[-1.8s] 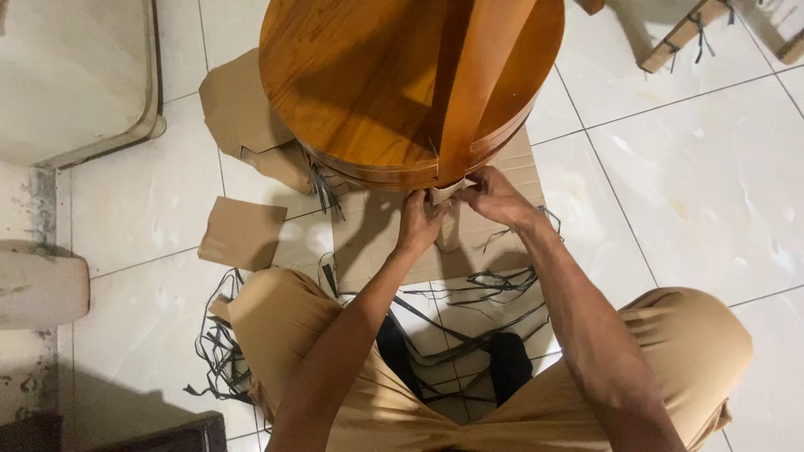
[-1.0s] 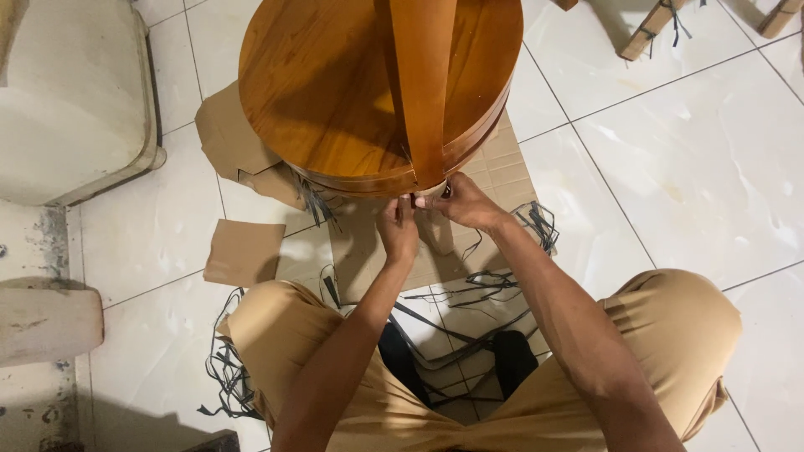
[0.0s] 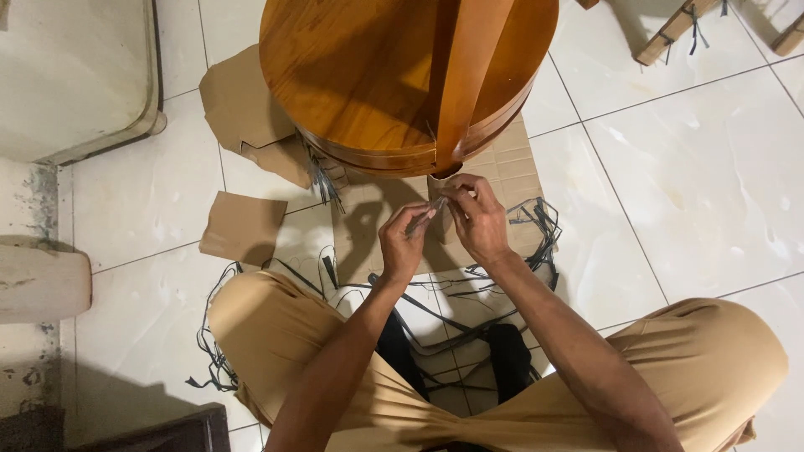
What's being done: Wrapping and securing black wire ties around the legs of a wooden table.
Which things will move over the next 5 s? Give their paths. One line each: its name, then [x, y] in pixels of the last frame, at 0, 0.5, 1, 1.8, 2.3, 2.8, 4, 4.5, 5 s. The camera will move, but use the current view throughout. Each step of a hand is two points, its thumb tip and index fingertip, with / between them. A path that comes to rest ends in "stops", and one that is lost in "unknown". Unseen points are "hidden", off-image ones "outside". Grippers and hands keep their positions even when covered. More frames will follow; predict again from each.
black plastic tie strip: [430, 211] [428, 206] [431, 202] [437, 198] [434, 190] [448, 187] [450, 183] [443, 195] [448, 205]
left hand: [432, 212]/[431, 209] [435, 214]/[435, 212] [420, 207]/[433, 190] [434, 195]/[434, 207] [399, 190]/[406, 192] [376, 183]/[382, 190] [434, 186]/[431, 189] stops
right hand: [448, 196]/[441, 191] [436, 203]/[426, 197] [437, 201]/[431, 201] [445, 198]/[437, 200] [468, 182]/[457, 186] [487, 165]/[474, 175] [480, 181]/[467, 187] [452, 205]/[442, 211] [433, 215]/[424, 224]

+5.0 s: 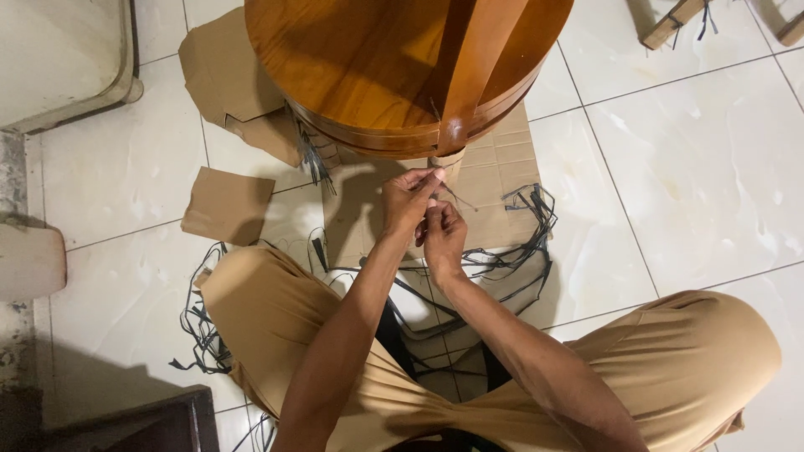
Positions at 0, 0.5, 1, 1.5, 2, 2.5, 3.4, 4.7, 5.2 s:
black plastic tie strip: [448, 192] [438, 177] [443, 174] [440, 174] [435, 185] [442, 173] [438, 171] [454, 164] [454, 164]
left hand: [440, 175]/[437, 174] [436, 178]/[435, 172] [439, 178]/[437, 171] [441, 183]/[437, 176] [438, 181]/[435, 176] [431, 190]/[442, 177] [434, 175]/[432, 172] [411, 182]/[406, 171] [407, 185]/[402, 172]
right hand: [433, 202]/[423, 211] [447, 173]/[449, 176] [450, 176]/[447, 178] [444, 175]/[445, 175] [444, 180]/[436, 174] [437, 178]/[440, 172] [447, 170]/[445, 175] [516, 243]/[513, 240] [527, 194]/[530, 184]

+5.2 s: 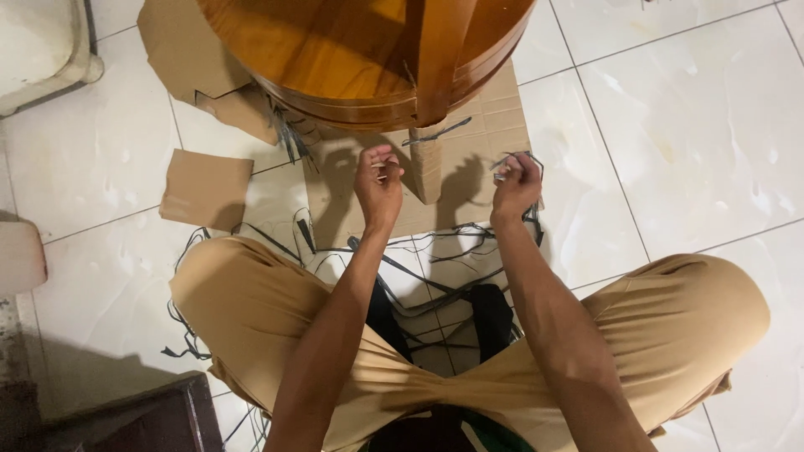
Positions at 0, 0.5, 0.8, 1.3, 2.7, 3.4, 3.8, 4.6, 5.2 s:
black plastic tie strip: [505, 163] [447, 201] [455, 197] [450, 197] [451, 166] [438, 161] [430, 189] [451, 171] [464, 133]
left hand: [393, 162]/[387, 148] [406, 151]/[414, 126] [409, 151]/[407, 154] [400, 150]/[403, 145] [421, 188]/[424, 191] [441, 195]/[439, 204] [413, 170]/[426, 163] [416, 163]/[420, 164] [398, 169]/[407, 175]
right hand: [520, 165]/[523, 155] [457, 145]/[437, 127] [457, 147]/[438, 129] [456, 142]/[444, 129] [461, 156]/[447, 148] [424, 180]/[420, 169] [429, 177]/[419, 178] [447, 159]/[443, 164] [475, 120]/[469, 125]

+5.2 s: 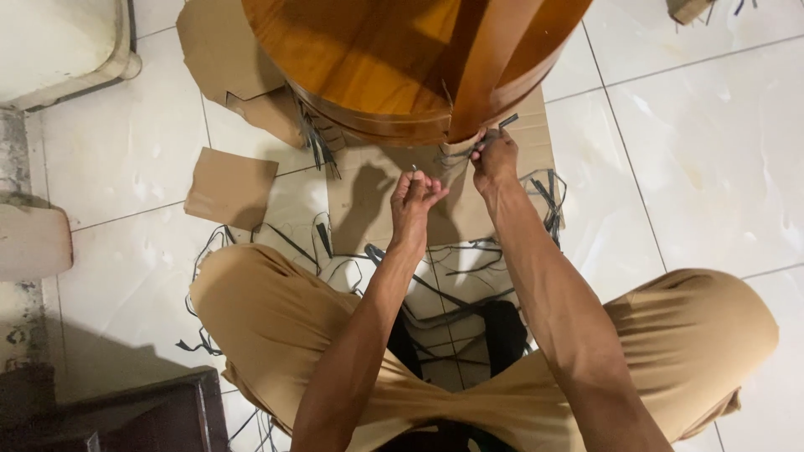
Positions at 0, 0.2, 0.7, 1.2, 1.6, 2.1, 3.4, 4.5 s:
black plastic tie strip: [482, 142] [473, 152] [461, 159] [454, 184] [458, 170] [464, 168] [464, 163] [459, 163]
left hand: [416, 174]/[425, 181] [424, 172]/[433, 181] [454, 169]/[453, 169] [450, 166]/[446, 166] [451, 169]/[449, 163] [454, 166]/[449, 164] [454, 174]/[449, 166] [453, 178]/[450, 170]
right hand: [493, 129]/[487, 134] [490, 125]/[484, 132] [494, 121]/[486, 128] [462, 159]/[464, 162] [456, 188]/[446, 190] [457, 179]/[451, 181] [471, 170]/[458, 177] [460, 170]/[458, 169]

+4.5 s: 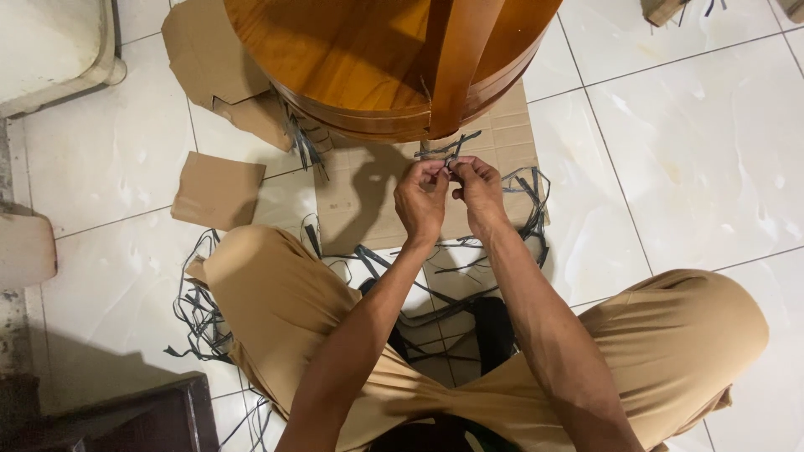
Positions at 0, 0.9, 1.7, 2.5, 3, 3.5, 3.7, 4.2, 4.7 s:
black plastic tie strip: [452, 159] [453, 164] [459, 157] [470, 179] stops
thin black plastic tie strip: hidden hidden hidden hidden hidden hidden [493, 242] [464, 238] [476, 221]
left hand: [447, 173]/[443, 165] [446, 174]/[448, 169] [432, 178]/[429, 170] [424, 188]/[420, 177] [422, 190]/[417, 179] [421, 197]/[416, 185] [418, 198]/[414, 186] [459, 217]/[456, 219] [456, 207]/[458, 210]
right hand: [454, 165]/[451, 165] [459, 151]/[454, 165] [495, 147]/[487, 155] [506, 227]/[511, 226] [510, 222]/[513, 223] [511, 229]/[515, 233] [507, 244]/[506, 247] [475, 210]/[468, 208] [470, 234]/[471, 233]

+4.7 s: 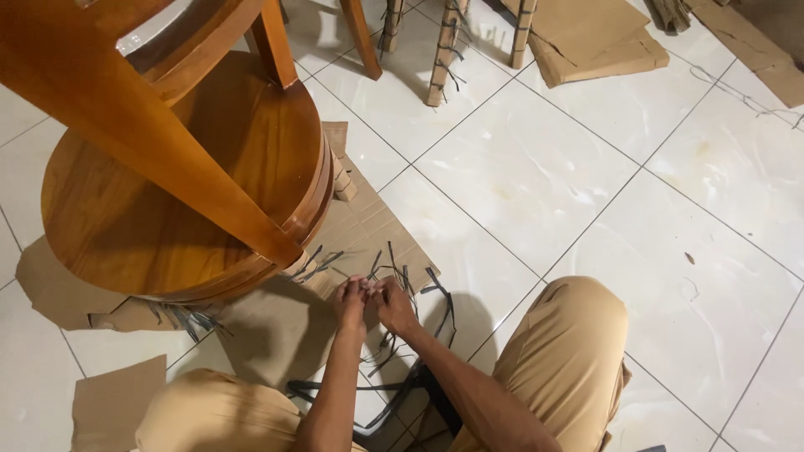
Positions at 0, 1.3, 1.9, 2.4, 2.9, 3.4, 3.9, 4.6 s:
thin black plastic tie strip: [374, 279] [401, 285] [387, 309] [355, 265] [354, 272] [338, 279] [320, 300] [302, 287]
left hand: [353, 276]/[357, 277] [321, 303]/[322, 301] [323, 291]/[324, 289] [316, 288]/[321, 289] [320, 300]/[322, 297] [336, 301]/[341, 300] [286, 294]/[294, 298] [286, 297]/[290, 297]
right hand: [374, 291]/[375, 291] [427, 241]/[414, 236] [361, 273]/[350, 272] [366, 269]/[365, 278] [367, 277]/[364, 286] [345, 293]/[347, 299] [316, 335]/[323, 337] [370, 352]/[371, 347]

